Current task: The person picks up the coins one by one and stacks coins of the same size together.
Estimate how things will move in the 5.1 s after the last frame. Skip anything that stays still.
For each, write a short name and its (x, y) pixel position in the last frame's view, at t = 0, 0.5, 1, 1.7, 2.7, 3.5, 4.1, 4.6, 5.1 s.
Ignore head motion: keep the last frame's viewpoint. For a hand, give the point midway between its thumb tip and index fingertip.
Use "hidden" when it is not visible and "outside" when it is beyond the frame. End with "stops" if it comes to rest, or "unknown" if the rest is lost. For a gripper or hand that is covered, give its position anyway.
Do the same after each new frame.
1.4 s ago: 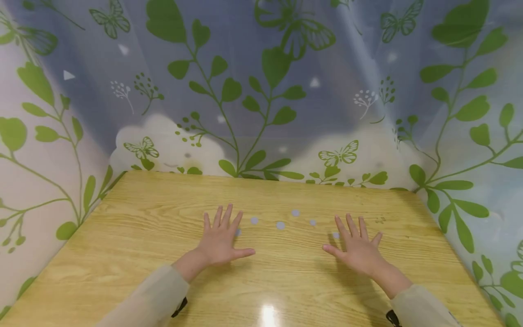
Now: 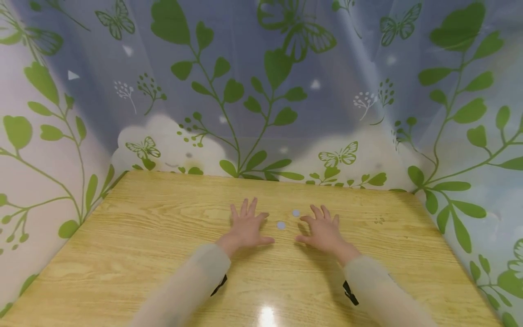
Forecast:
large silver coin: (280, 225) (280, 225) (280, 225) (281, 226) (282, 237) (283, 247) (284, 252) stops
left hand: (272, 223) (276, 222) (279, 222) (279, 224) (281, 233) (281, 243) (282, 248) stops
right hand: (297, 224) (288, 223) (284, 224) (282, 224) (284, 234) (286, 244) (286, 250) (290, 240) (300, 213)

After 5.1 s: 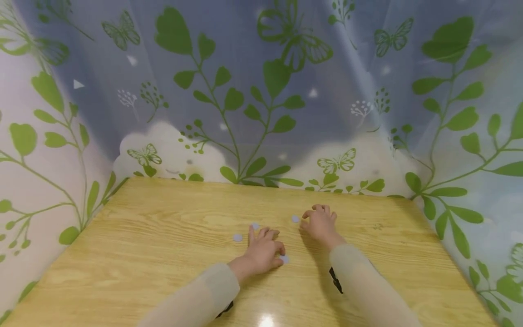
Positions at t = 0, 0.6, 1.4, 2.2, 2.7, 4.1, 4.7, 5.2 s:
large silver coin: (295, 219) (295, 219) (294, 221) (295, 224) (299, 225) (287, 257) (284, 258) (282, 258)
right hand: (300, 219) (294, 214) (294, 219) (297, 218) (300, 220) (288, 249) (285, 249) (284, 249)

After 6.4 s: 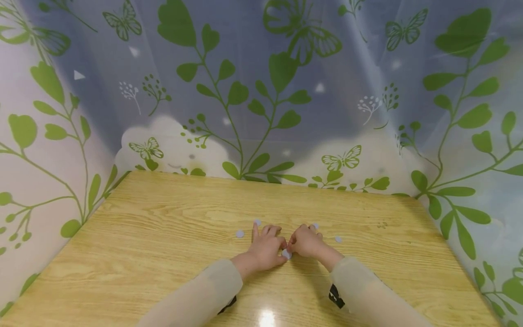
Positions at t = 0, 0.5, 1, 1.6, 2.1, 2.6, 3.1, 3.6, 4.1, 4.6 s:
left hand: (285, 251) (285, 251) (283, 251) (284, 251) (284, 251) (277, 242) (257, 232) (239, 230) stops

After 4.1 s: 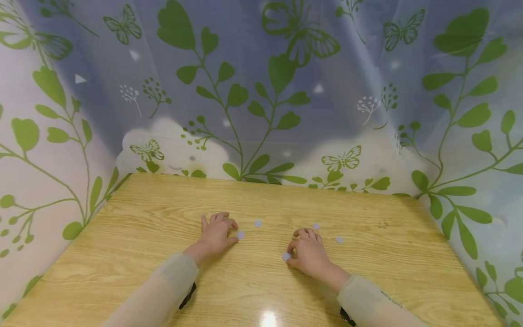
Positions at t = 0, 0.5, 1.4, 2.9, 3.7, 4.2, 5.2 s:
medium silver coin: (241, 235) (241, 235) (242, 246) (246, 255) stops
left hand: (240, 231) (242, 232) (242, 243) (246, 251) stops
right hand: (286, 253) (286, 253) (286, 254) (284, 247) (265, 217) (256, 221) (261, 225)

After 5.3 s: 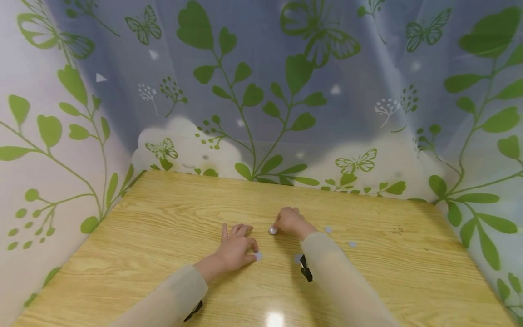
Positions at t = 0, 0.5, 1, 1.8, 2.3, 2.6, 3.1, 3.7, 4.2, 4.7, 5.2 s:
medium silver coin: (273, 231) (282, 230) (284, 234) (273, 241) (265, 247) (263, 249) stops
right hand: (276, 225) (287, 226) (290, 229) (277, 236) (267, 240) (266, 242) (264, 243) (263, 242) (263, 243) (271, 234) (287, 233)

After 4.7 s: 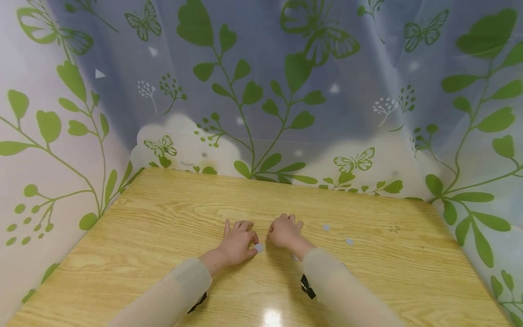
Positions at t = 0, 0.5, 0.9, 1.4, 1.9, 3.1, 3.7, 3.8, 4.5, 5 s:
small silver coin: (350, 242) (350, 242) (350, 242) (350, 242) (350, 242) (349, 242) (345, 255) (343, 258) (340, 262) hidden
right hand: (269, 232) (285, 231) (296, 229) (315, 226) (341, 230) (344, 239) (340, 252) (339, 254) (336, 258) unknown

